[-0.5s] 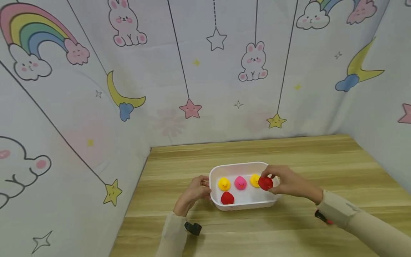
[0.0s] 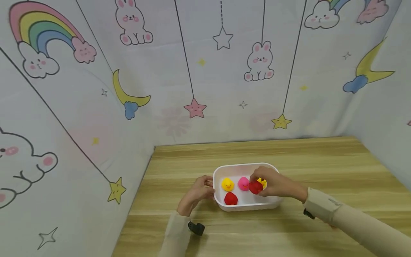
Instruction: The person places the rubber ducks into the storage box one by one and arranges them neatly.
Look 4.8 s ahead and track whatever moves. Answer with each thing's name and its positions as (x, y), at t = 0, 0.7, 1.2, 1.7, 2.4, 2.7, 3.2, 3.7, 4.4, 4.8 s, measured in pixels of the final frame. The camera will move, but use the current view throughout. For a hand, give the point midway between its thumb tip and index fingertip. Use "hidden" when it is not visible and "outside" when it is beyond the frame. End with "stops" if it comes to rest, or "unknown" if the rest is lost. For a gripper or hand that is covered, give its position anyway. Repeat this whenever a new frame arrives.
red rubber duck: (256, 187) (248, 196) stops
pink rubber duck: (336, 218) (336, 218) (336, 218) (336, 218) (336, 218) (336, 218) (336, 218) (337, 216) (336, 214) (332, 206)
right hand: (249, 188) (242, 197) (243, 197) (255, 187) (290, 182) (306, 191) (326, 206) (327, 211) (326, 212) (321, 202)

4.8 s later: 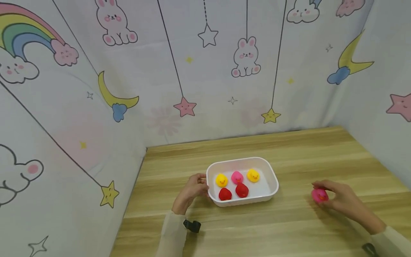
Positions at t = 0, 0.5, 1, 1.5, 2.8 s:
pink rubber duck: (320, 195) (299, 179) (275, 171) (258, 181) (258, 188)
right hand: (310, 192) (291, 178) (268, 171) (250, 181) (248, 189)

